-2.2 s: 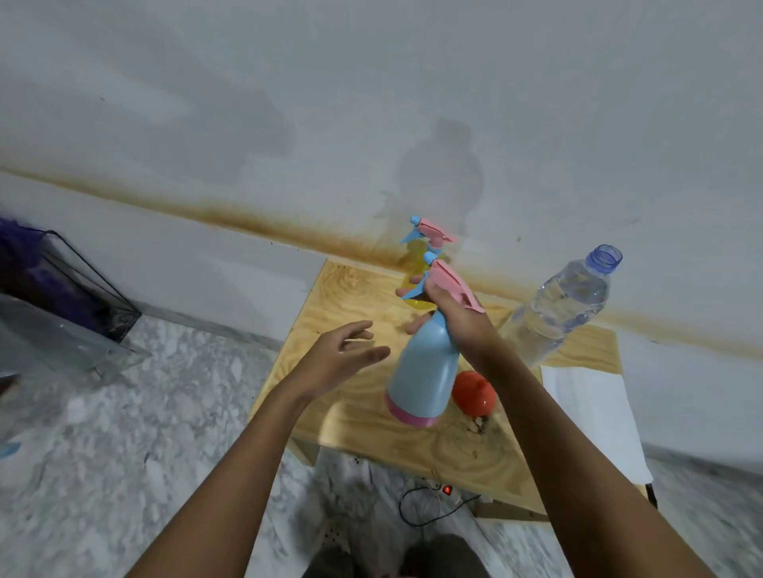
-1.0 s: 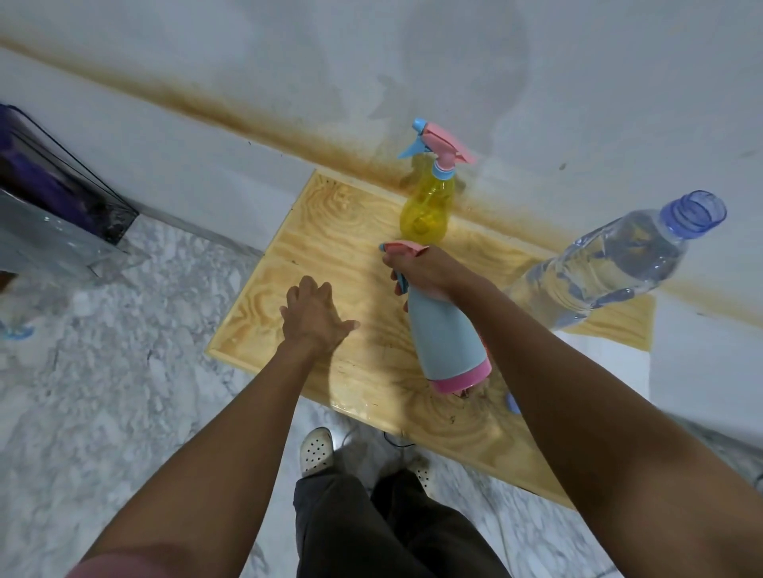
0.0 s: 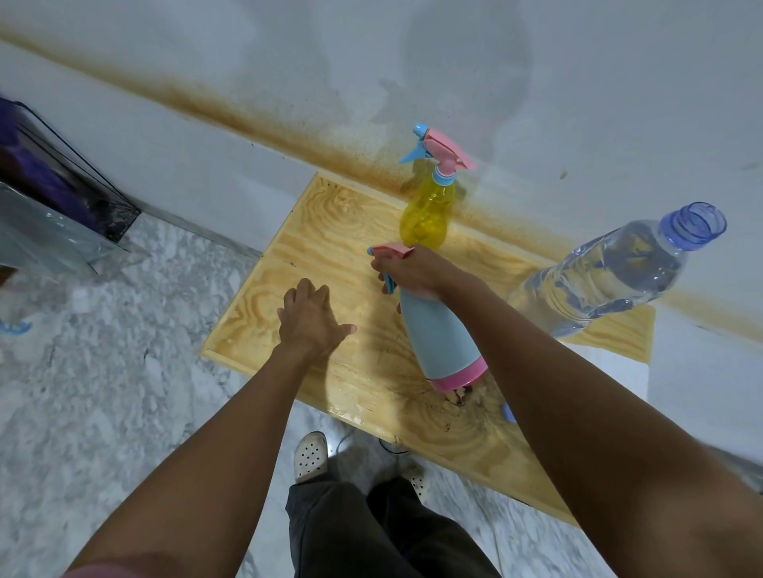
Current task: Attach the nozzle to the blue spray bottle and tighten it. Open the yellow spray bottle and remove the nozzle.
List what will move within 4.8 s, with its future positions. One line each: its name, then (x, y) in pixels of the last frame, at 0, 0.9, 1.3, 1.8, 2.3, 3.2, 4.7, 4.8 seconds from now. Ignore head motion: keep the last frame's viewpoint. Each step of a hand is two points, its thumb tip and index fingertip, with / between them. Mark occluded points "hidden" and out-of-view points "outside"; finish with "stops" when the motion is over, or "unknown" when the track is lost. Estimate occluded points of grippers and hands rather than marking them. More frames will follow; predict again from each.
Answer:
blue spray bottle: (438, 334) (401, 327) (357, 262) (367, 192) (368, 184) stops
yellow spray bottle: (427, 216) (427, 216) (427, 216) (427, 216) (420, 205) (375, 267) (364, 297) (363, 299)
pink and blue spray nozzle with tube: (441, 149) (441, 149) (441, 149) (441, 149) (441, 152) (403, 159) (429, 116) (424, 116)
left hand: (357, 326)/(325, 299) (405, 362)/(402, 293) (372, 299)/(353, 244) (376, 218)/(358, 182) (382, 211)/(362, 168) (401, 289)/(383, 226) (391, 291)/(394, 233) (390, 291)/(393, 232)
right hand: (375, 259)/(373, 262) (383, 234)/(369, 243) (368, 243)/(396, 216) (430, 189)/(467, 176) (424, 175)/(448, 173) (383, 209)/(411, 201) (410, 179)/(417, 164) (395, 180)/(408, 167)

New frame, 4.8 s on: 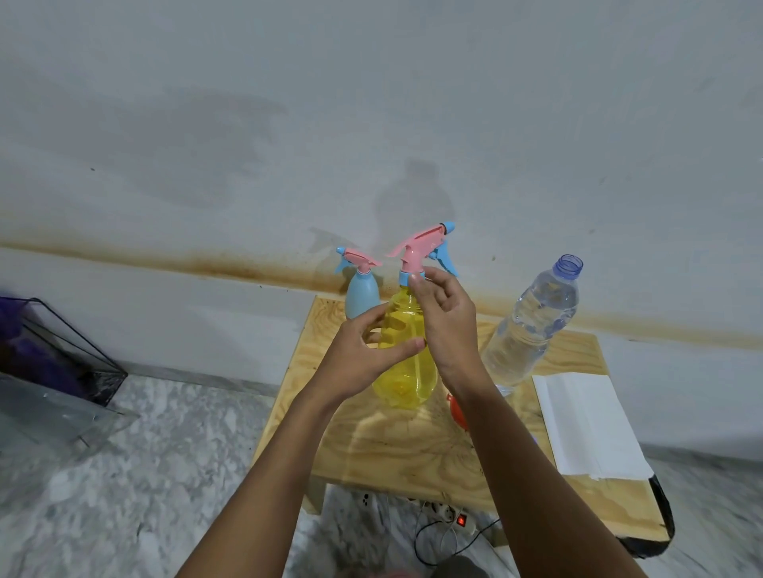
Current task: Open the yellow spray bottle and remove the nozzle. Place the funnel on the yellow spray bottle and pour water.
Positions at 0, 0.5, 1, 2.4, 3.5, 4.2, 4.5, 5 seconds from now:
yellow spray bottle: (405, 352) (402, 354) (395, 353) (401, 380) (407, 381) (410, 395) stops
pink and blue spray nozzle with tube: (423, 244) (407, 249) (438, 214) (424, 346) (426, 357) stops
red funnel: (458, 412) (458, 412) (458, 412) (458, 412) (470, 406) (436, 357) (412, 344) (416, 346)
left hand: (422, 340)/(411, 308) (421, 342)/(400, 305) (416, 355)/(394, 318) (421, 397)/(398, 366) (427, 387)/(405, 363) (422, 358)/(415, 319) (399, 330)/(399, 340) (399, 326)/(395, 364)
right hand: (410, 277)/(415, 269) (400, 283)/(415, 267) (436, 254)/(435, 242) (432, 359)/(434, 364) (473, 400)/(482, 390) (451, 333)/(444, 339) (430, 322)/(422, 342) (441, 343)/(431, 345)

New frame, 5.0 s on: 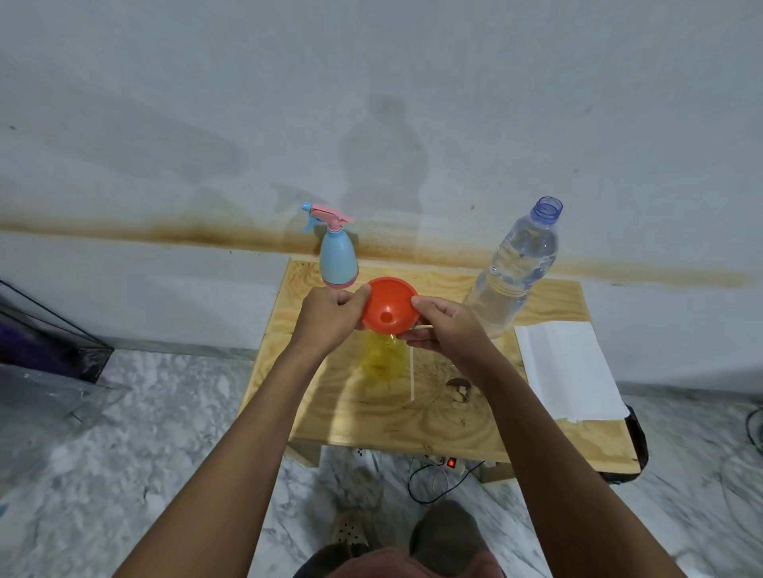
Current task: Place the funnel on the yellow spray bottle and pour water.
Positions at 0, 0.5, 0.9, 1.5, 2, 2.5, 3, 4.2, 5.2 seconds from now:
clear plastic water bottle: (513, 271) (513, 271) (513, 271) (513, 271) (517, 275) (513, 275) (515, 277) (494, 368) (497, 388)
left hand: (369, 285)/(365, 325) (361, 287)/(374, 309) (389, 350)/(386, 321) (391, 343)/(381, 308) (371, 290)/(365, 279) (367, 292)/(365, 286) (370, 289)/(369, 284) (373, 291)/(373, 285) (375, 287)/(376, 281)
right hand: (413, 300)/(404, 303) (413, 304)/(408, 309) (417, 301)/(413, 309) (518, 284)/(532, 277) (498, 267)/(538, 239) (488, 271)/(533, 230) (497, 268)/(532, 228) (457, 343)/(461, 283) (449, 347)/(443, 305)

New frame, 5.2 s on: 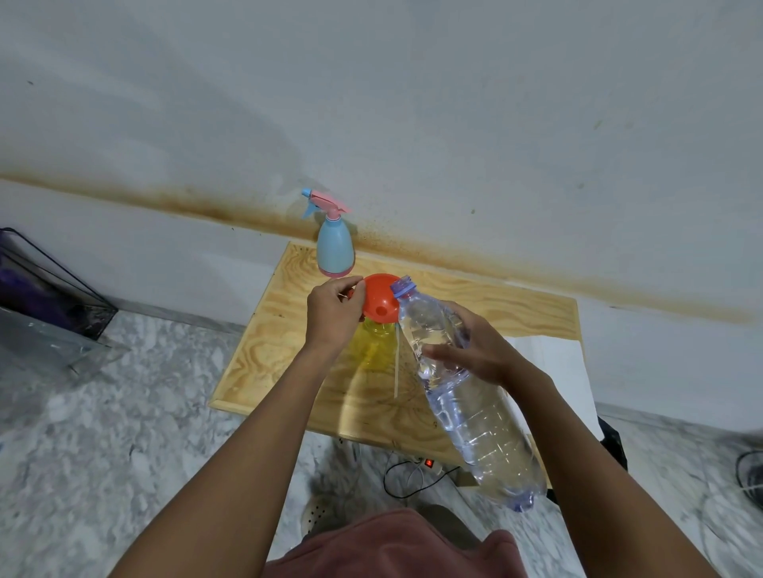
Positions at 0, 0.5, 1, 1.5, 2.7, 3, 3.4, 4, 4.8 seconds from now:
clear plastic water bottle: (465, 396) (467, 403) (470, 405) (475, 411) (478, 413) (471, 401) (468, 349) (489, 281) (494, 276)
right hand: (423, 349)/(424, 306) (423, 348)/(421, 316) (426, 349)/(422, 318) (429, 350)/(424, 320) (427, 351)/(423, 323) (427, 346)/(422, 310) (460, 313)/(468, 260) (472, 262)/(520, 233) (453, 304)/(487, 303)

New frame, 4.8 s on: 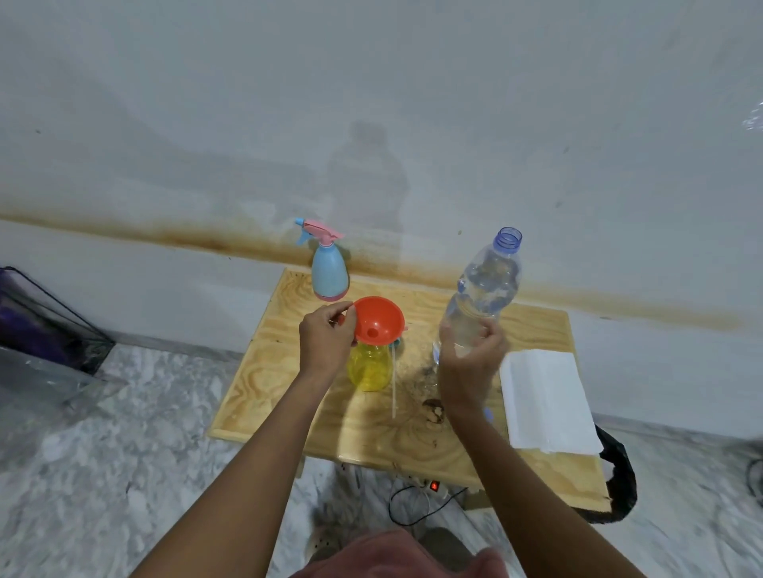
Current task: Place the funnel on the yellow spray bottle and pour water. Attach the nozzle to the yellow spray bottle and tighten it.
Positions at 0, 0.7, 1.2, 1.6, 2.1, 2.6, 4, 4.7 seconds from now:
yellow spray bottle: (371, 366) (368, 364) (367, 363) (369, 358) (371, 358) (372, 358) (316, 348) (304, 350)
pink and blue spray nozzle with tube: (391, 330) (391, 330) (391, 330) (391, 330) (391, 330) (391, 330) (402, 201) (336, 223)
red funnel: (377, 321) (367, 316) (378, 313) (423, 342) (427, 365) (422, 366) (401, 381) (401, 381)
left hand: (351, 307)/(352, 299) (374, 348)/(367, 321) (380, 348)/(368, 329) (380, 347)/(370, 328) (379, 351)/(372, 331) (380, 353)/(373, 333) (333, 353)/(316, 319) (322, 355)/(308, 320)
right hand: (444, 322)/(476, 319) (406, 317)/(404, 323) (418, 323)/(415, 324) (447, 369)/(453, 368) (444, 399)/(448, 392) (435, 369)/(435, 365) (397, 231)/(395, 225) (334, 253)/(330, 246)

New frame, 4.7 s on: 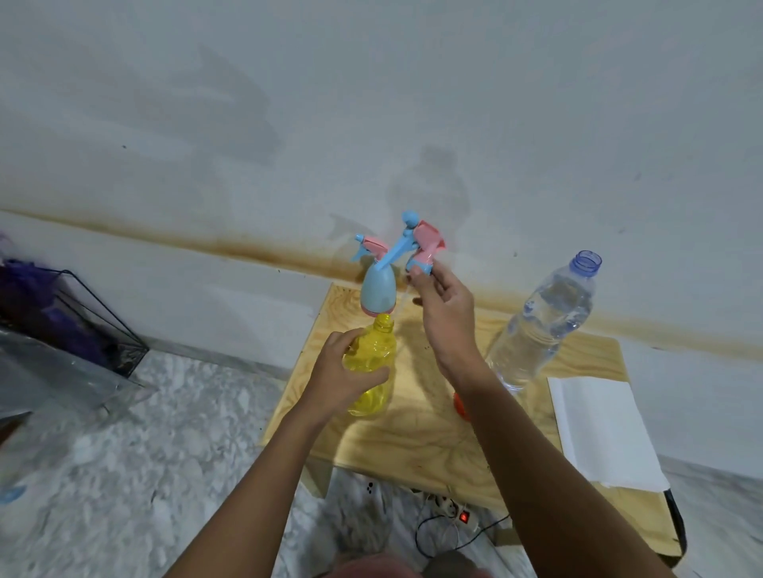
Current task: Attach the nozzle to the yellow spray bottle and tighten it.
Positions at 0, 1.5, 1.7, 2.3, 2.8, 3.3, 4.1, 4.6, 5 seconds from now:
yellow spray bottle: (371, 364) (374, 353) (375, 354) (375, 354) (379, 352) (387, 352) (389, 353) (390, 362) (409, 390)
pink and blue spray nozzle with tube: (423, 240) (383, 267) (396, 270) (406, 272) (399, 279) (403, 275) (387, 259) (401, 266) (423, 294)
left hand: (388, 369)/(374, 334) (397, 349)/(380, 316) (400, 349)/(382, 310) (399, 350)/(385, 308) (404, 342)/(391, 305) (408, 342)/(400, 301) (409, 340)/(401, 306) (415, 352)/(404, 312) (421, 389)/(424, 357)
right hand: (416, 269)/(411, 261) (384, 304)/(385, 289) (371, 305)/(393, 294) (372, 296)/(379, 285) (373, 299)/(392, 281) (380, 305)/(397, 280) (383, 289)/(384, 283) (390, 290)/(385, 301) (403, 292)/(383, 299)

